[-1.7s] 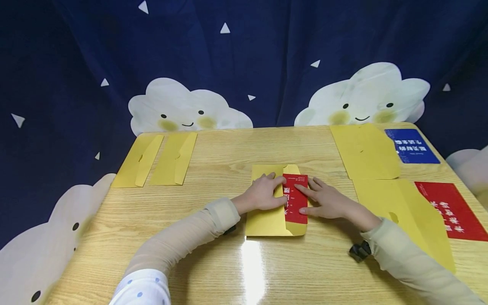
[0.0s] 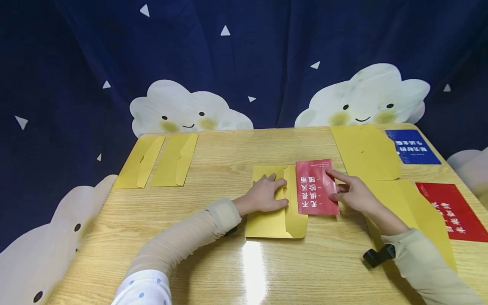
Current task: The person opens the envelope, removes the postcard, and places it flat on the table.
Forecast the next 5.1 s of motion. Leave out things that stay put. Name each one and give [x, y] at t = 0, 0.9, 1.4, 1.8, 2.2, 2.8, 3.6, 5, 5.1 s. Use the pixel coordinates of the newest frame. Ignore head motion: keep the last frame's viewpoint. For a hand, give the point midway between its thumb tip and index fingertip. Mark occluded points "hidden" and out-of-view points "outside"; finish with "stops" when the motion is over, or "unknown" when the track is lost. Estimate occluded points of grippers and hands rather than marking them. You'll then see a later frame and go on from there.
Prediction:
yellow envelope: [274, 202] [278, 203] [278, 203] [279, 204] [278, 199] [275, 186] [273, 174] [274, 156] [274, 155]
red postcard with white text: [317, 187] [336, 183] [340, 186] [342, 188] [338, 185] [329, 175] [321, 161] [316, 150] [316, 150]
left hand: [289, 192] [293, 195] [281, 209] [273, 224] [272, 219] [269, 206] [269, 191] [270, 171] [270, 170]
right hand: [330, 182] [352, 179] [355, 182] [357, 184] [351, 181] [343, 173] [335, 158] [328, 146] [328, 146]

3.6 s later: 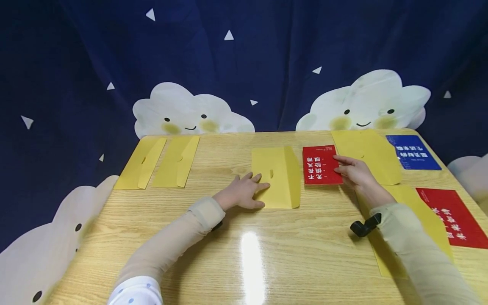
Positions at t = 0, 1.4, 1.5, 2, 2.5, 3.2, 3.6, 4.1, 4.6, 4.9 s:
yellow envelope: [274, 177] [276, 159] stops
red postcard with white text: [323, 164] [317, 154] stops
left hand: [270, 194] [271, 173] [271, 173] unknown
right hand: [336, 162] [329, 150] [329, 150] [329, 152] [333, 153] [327, 166] [312, 181] [281, 191] [252, 192] [235, 190]

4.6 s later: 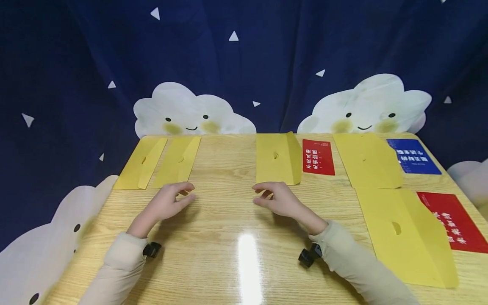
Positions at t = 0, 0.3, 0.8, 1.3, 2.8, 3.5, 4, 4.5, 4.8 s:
yellow envelope: [178, 161] [178, 161] [178, 161] [178, 161] [182, 163] [187, 166] [190, 168] [193, 172] [195, 173]
left hand: [197, 192] [183, 185] [169, 179] [165, 175] [174, 180] [176, 184] [179, 187] [182, 191] [184, 194]
right hand: [255, 194] [238, 192] [217, 186] [198, 182] unknown

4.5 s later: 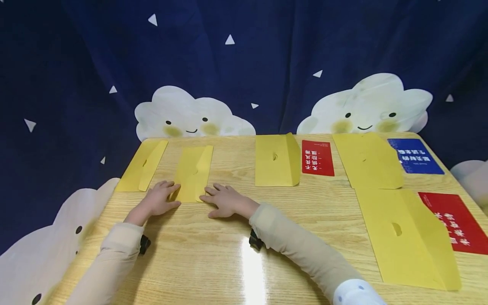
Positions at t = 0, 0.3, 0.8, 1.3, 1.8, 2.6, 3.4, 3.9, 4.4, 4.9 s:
yellow envelope: [192, 174] [194, 175] [197, 179] [201, 183] [202, 186] [208, 191] [206, 191] [209, 194] [213, 200] [216, 205]
left hand: [182, 193] [184, 195] [186, 199] [190, 205] [192, 209] [194, 203] [199, 194] [202, 198] [205, 204] [208, 210]

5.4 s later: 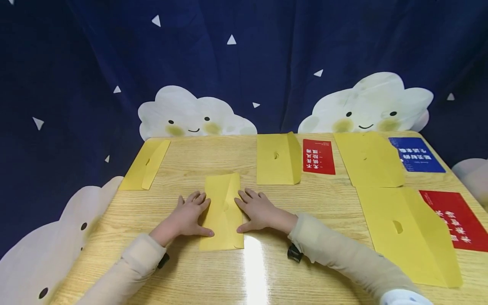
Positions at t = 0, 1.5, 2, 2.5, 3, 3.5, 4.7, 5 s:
yellow envelope: [222, 212] [234, 229] [242, 232] [250, 234] [262, 234] [275, 234] [281, 233] [281, 234]
left hand: [214, 216] [225, 233] [229, 234] unknown
right hand: [238, 214] [253, 233] [260, 237] [268, 240] [282, 240] [294, 240] [295, 224] [295, 223]

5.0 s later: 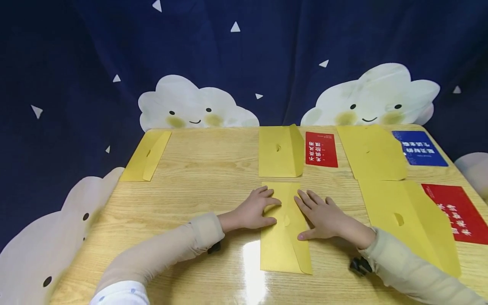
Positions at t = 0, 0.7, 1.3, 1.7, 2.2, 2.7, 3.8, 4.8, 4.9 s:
left hand: [280, 213] [292, 218] stops

